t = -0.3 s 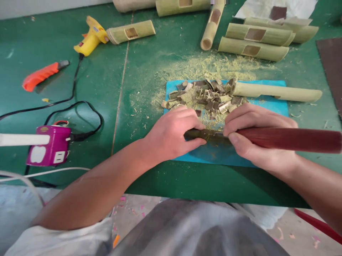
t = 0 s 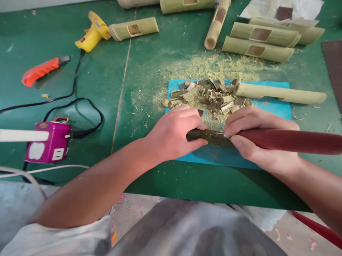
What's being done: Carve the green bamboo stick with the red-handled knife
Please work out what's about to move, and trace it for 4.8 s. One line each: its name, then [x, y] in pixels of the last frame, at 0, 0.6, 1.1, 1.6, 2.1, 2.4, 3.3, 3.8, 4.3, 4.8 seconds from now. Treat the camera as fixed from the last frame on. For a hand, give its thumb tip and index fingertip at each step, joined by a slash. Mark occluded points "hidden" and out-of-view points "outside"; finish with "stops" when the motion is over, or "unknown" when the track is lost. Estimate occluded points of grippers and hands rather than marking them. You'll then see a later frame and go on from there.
red-handled carving knife: [283, 140] [282, 140] [280, 139] [291, 144] [280, 143] [283, 147] [282, 143] [300, 144] stops
right hand: [229, 136]/[227, 139] [227, 135]/[225, 142] [228, 137]/[227, 140] [234, 136]/[232, 144] [228, 139]/[227, 141] [229, 138]/[228, 144] [228, 139]/[228, 141] [241, 134]/[244, 143] stops

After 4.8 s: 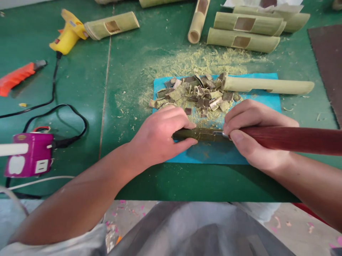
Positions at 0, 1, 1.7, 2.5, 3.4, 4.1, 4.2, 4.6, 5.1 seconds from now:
red-handled carving knife: [283, 138] [285, 137] [284, 138] [278, 137] [276, 137] [277, 137] [278, 136] [282, 135] [278, 135]
dark green bamboo stick: [204, 135] [204, 135] [204, 135] [204, 135] [203, 135] [203, 134] [203, 133] [205, 126] [205, 130]
left hand: [195, 138]/[193, 132] [195, 138]/[193, 132] [194, 138]/[192, 130] [195, 138]/[193, 130] [196, 138]/[193, 131] [195, 138]/[193, 131] [195, 136]/[195, 128] [192, 130]/[195, 121] [194, 135]/[199, 124]
right hand: [227, 132]/[229, 141] [229, 134]/[232, 139] [229, 132]/[227, 139] [223, 134]/[225, 138] [222, 136]/[225, 140] [222, 135]/[225, 137] [223, 135]/[225, 135] [229, 130]/[231, 128] [223, 134]/[226, 129]

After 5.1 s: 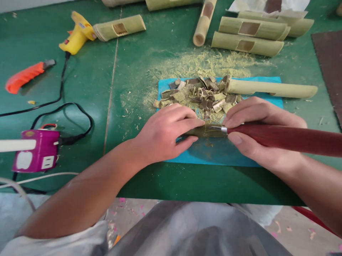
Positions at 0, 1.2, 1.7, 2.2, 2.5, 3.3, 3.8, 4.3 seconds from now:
red-handled carving knife: [281, 137] [270, 124] [283, 123] [289, 128] [291, 128] [269, 127] [292, 127] [293, 129]
right hand: [227, 135]/[230, 131] [220, 130]/[224, 127] [227, 124]/[231, 129] [234, 123]/[240, 131] [238, 122]/[243, 129] [220, 130]/[223, 130] [231, 123]/[244, 131] [234, 122]/[236, 126]

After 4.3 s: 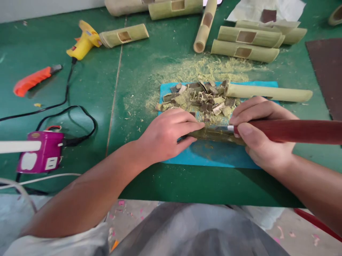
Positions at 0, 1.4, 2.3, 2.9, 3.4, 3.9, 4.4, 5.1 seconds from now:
red-handled carving knife: [286, 131] [273, 127] [263, 125] [263, 127] [290, 132] [293, 127] [268, 127] [291, 130]
right hand: [232, 125]/[234, 128] [221, 127]/[227, 131] [215, 129]/[221, 128] [216, 128]/[222, 132] [234, 123]/[245, 135] [236, 121]/[240, 131] [218, 128]/[223, 132] [234, 123]/[244, 135]

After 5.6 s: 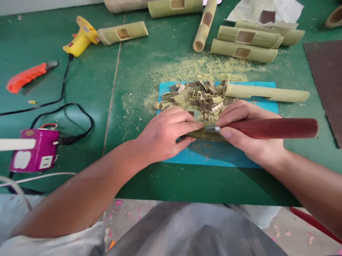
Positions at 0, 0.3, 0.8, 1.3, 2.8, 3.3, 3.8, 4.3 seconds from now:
red-handled carving knife: [264, 129] [262, 126] [279, 128] [263, 125] [290, 122] [267, 129] [270, 134] [291, 129]
right hand: [215, 131]/[219, 131] [214, 129]/[220, 131] [226, 123]/[236, 132] [215, 128]/[219, 129] [238, 117]/[243, 128] [216, 133]/[222, 132] [220, 131]/[228, 138] [236, 122]/[240, 132]

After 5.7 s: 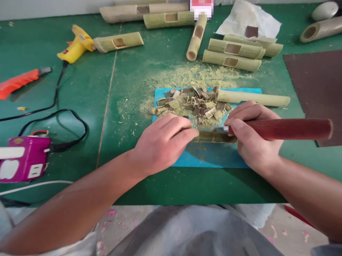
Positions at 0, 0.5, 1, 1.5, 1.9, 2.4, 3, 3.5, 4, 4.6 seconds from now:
red-handled carving knife: [275, 129] [258, 135] [249, 130] [248, 129] [261, 122] [270, 121] [269, 121] [271, 122] [274, 120] [278, 119]
right hand: [230, 121]/[232, 130] [212, 137]/[218, 134] [209, 138]/[214, 133] [210, 134]/[214, 133] [221, 123]/[230, 131] [227, 120]/[234, 129] [225, 120]/[233, 129] [227, 120]/[232, 128] [231, 118]/[235, 126] [232, 118]/[236, 125]

